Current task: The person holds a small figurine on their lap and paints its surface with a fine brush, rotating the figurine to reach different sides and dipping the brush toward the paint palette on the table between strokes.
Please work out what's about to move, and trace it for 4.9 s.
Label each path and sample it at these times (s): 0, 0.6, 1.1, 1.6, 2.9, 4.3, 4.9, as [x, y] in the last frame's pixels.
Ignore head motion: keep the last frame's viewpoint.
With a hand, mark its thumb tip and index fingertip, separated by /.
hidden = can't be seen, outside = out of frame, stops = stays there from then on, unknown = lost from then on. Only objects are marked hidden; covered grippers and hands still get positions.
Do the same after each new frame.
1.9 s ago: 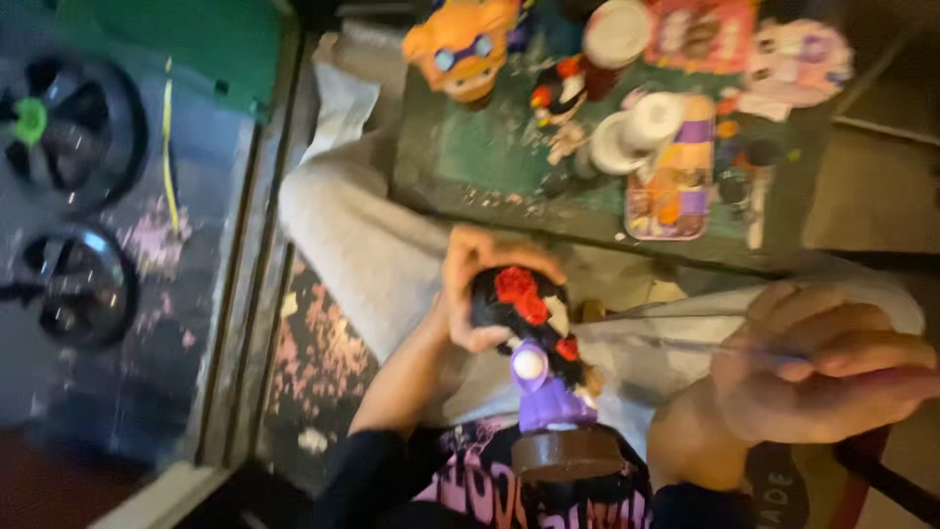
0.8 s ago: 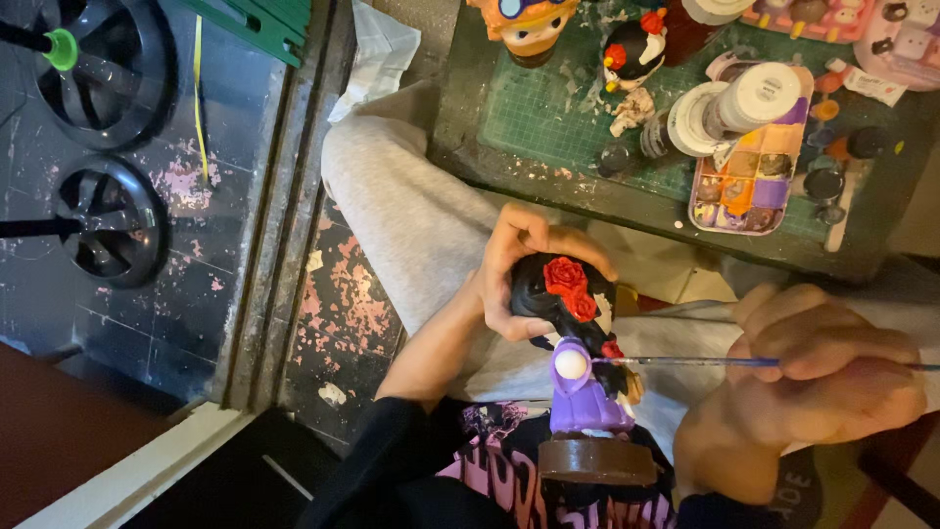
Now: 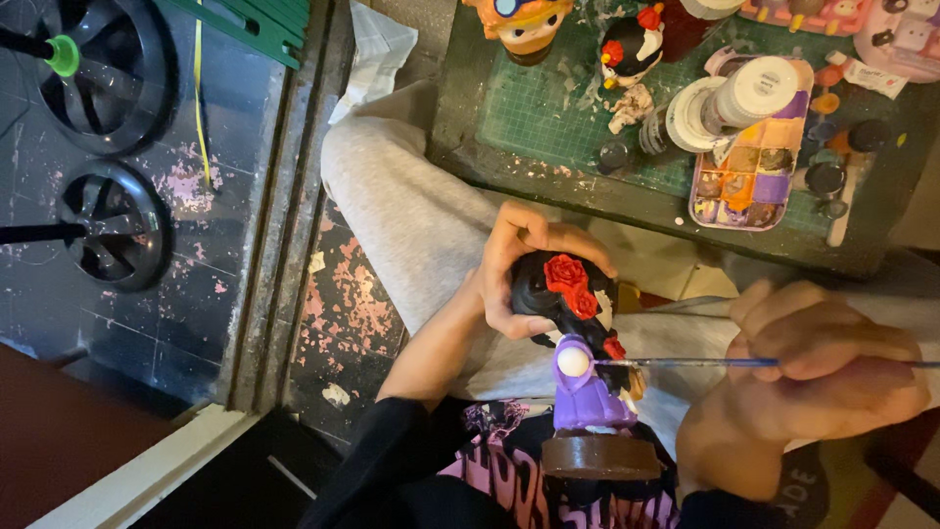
thin blue paintbrush: [767, 361] [700, 297] [682, 291] [679, 283] [747, 333] [755, 368] [759, 409]
right hand: [910, 391]/[806, 354] [783, 233]/[734, 282] [755, 214]/[701, 271] [745, 204]/[700, 260] [854, 323]/[794, 330] [874, 386]/[793, 357] [783, 430]/[775, 408]

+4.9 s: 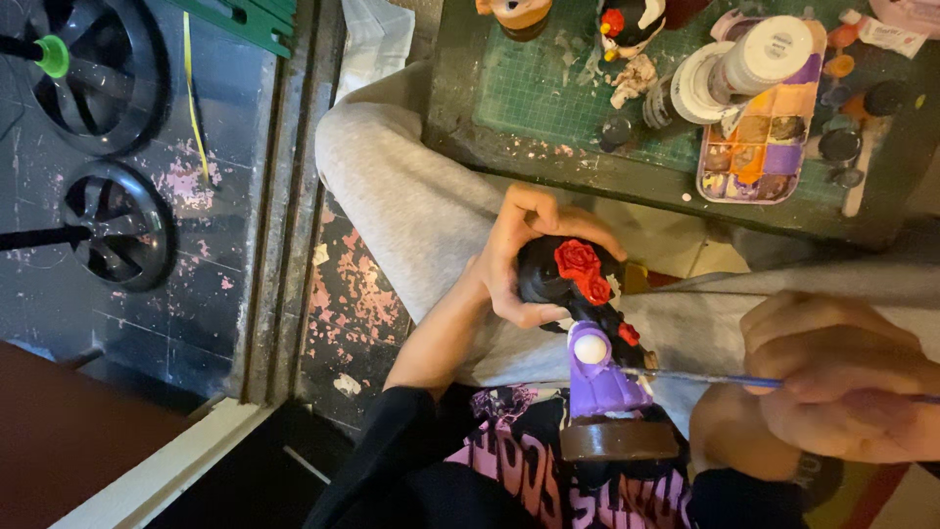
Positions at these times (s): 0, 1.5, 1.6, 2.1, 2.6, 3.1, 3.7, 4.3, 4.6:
black-haired figurine in purple dress: [593, 338] [605, 318] [603, 321] [599, 327] [599, 329] [619, 325] [644, 331] [669, 310] [680, 298]
thin blue paintbrush: [775, 384] [766, 418] [756, 428] [776, 393] [773, 384] [832, 360] [825, 335] [822, 438] [853, 422]
left hand: [565, 310]/[548, 228] [581, 298]/[561, 212] [579, 301]/[560, 215] [576, 306]/[558, 224] [575, 307]/[558, 227] [584, 335]/[569, 263] [596, 386]/[598, 276] [552, 220]/[584, 120] [612, 252]/[640, 130]
right hand: [801, 404]/[792, 382] [791, 459]/[796, 416] [791, 452]/[801, 423] [814, 420]/[791, 389] [826, 394]/[806, 371] [928, 413]/[898, 401] [887, 479]/[845, 418] outside/[825, 488] outside/[850, 462]

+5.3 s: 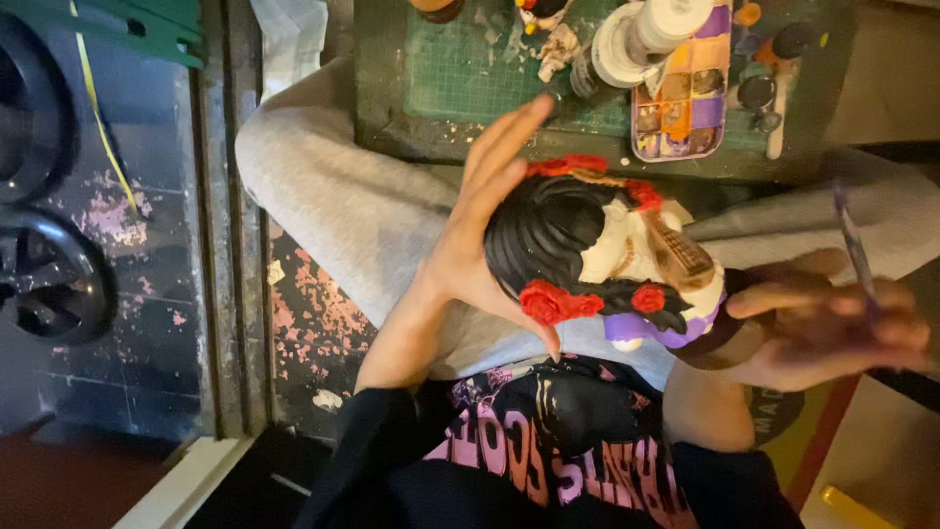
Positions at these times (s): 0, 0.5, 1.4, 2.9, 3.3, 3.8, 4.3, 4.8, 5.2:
black-haired figurine in purple dress: [617, 264] [597, 280] [579, 275] [587, 274] [582, 266] [580, 262] [580, 263] [586, 278] [593, 285]
thin blue paintbrush: [859, 264] [827, 234] [751, 396] [771, 366] [763, 362] [762, 364] [769, 365] [759, 390] [773, 392]
left hand: [557, 349]/[517, 163] [485, 268]/[514, 197] [478, 277]/[485, 229] [465, 328]/[464, 303] [460, 295]/[487, 224] [456, 295]/[485, 225] [457, 292]/[481, 224] [473, 332]/[472, 303] [480, 356]/[468, 345]
right hand: [927, 365]/[891, 321] [909, 336]/[850, 294] [793, 455]/[766, 399] [823, 386]/[796, 369] [801, 384]/[777, 361] [806, 383]/[779, 357] [800, 384]/[773, 359] [797, 413]/[781, 387] [791, 435]/[765, 388]

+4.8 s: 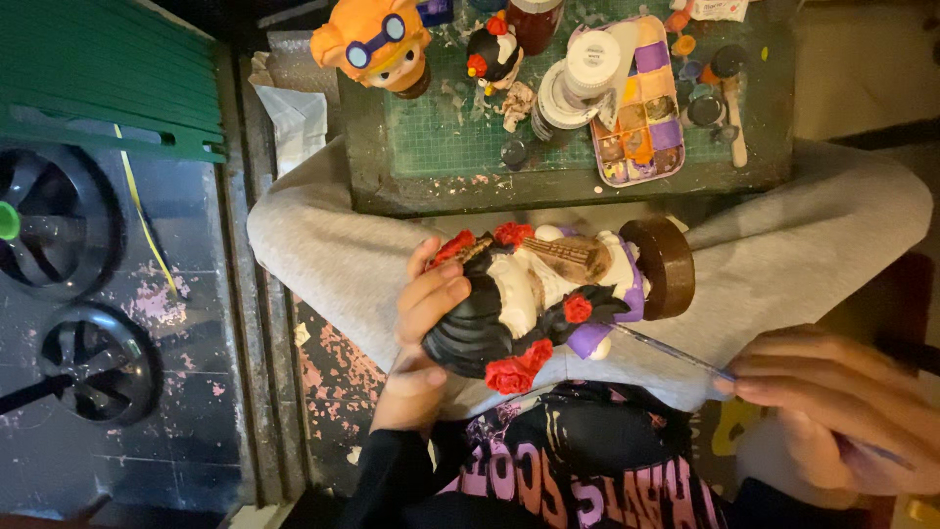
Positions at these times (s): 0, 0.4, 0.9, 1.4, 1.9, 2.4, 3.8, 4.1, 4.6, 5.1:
black-haired figurine in purple dress: [552, 297] [558, 302] [565, 309] [568, 306] [564, 297] [559, 288] [559, 290] [564, 293] stops
thin blue paintbrush: [749, 386] [768, 388] [768, 411] [769, 406] [774, 378] [755, 373] [795, 381] [793, 363] [792, 364] [788, 402]
left hand: [455, 360]/[448, 332] [464, 382]/[446, 371] [456, 393]/[443, 391] [459, 390]/[450, 385] [467, 373]/[463, 350] [458, 297]/[463, 263] [524, 326]/[444, 233] [525, 328]/[447, 239] stops
right hand: [792, 406]/[768, 380] [794, 431]/[759, 385] [809, 423]/[780, 398] [801, 461]/[762, 410] [790, 391]/[761, 373] [796, 387]/[773, 367] [806, 404]/[771, 379] [834, 419]/[794, 389] [880, 422]/[821, 391] [882, 451]/[808, 414]

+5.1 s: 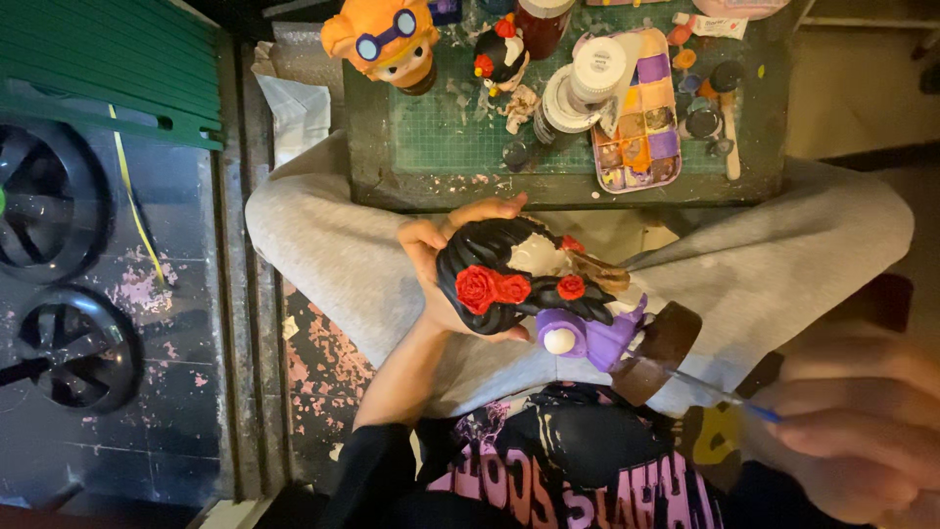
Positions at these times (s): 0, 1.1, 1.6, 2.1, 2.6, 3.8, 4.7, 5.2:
black-haired figurine in purple dress: [564, 300] [568, 265] [586, 282] [584, 287] [583, 291] [565, 267] [567, 259] [572, 269]
thin blue paintbrush: [771, 416] [679, 235] [686, 277] [675, 281] [664, 284] [702, 165] [707, 263] [711, 328]
left hand: [522, 334]/[449, 239] [549, 305]/[477, 222] [553, 307]/[543, 217] [564, 309]/[569, 251] [544, 319]/[571, 263] [536, 299]/[550, 241] [533, 269]/[555, 239] [543, 279]/[567, 257]
right hand: [859, 467]/[790, 427] [734, 280]/[700, 258] [726, 314]/[701, 290] [713, 312]/[691, 290] [704, 308]/[679, 290] [692, 158]/[693, 160] [831, 244]/[790, 243] [726, 336]/[721, 335]

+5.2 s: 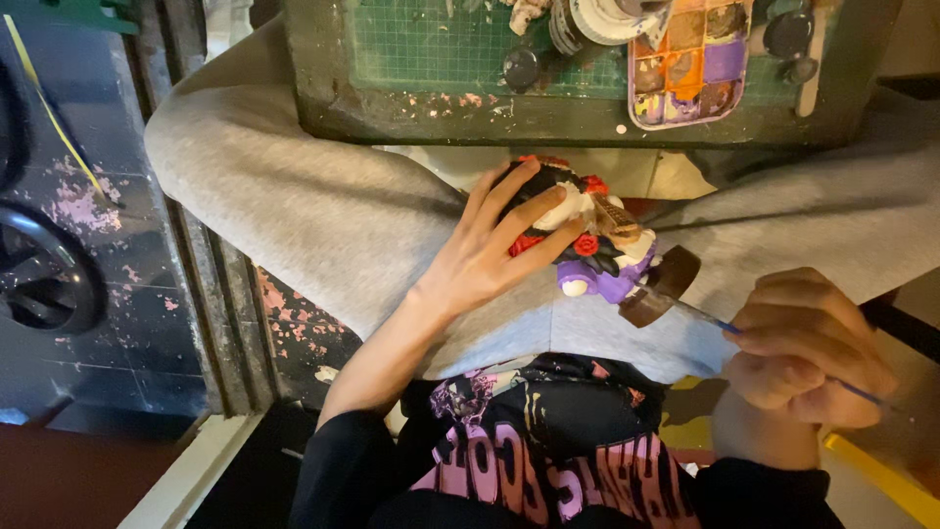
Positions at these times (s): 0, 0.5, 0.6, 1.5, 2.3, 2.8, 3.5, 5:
thin blue paintbrush: [761, 342] [750, 332] [746, 329] [766, 319] [773, 330] [764, 329] [720, 341] [749, 385]
right hand: [786, 365]/[768, 347] [764, 343]/[728, 311] [761, 345]/[724, 315] [787, 356]/[760, 332] [797, 340]/[755, 305] [789, 371]/[738, 322] [737, 367]/[714, 323] [744, 407]/[725, 352]

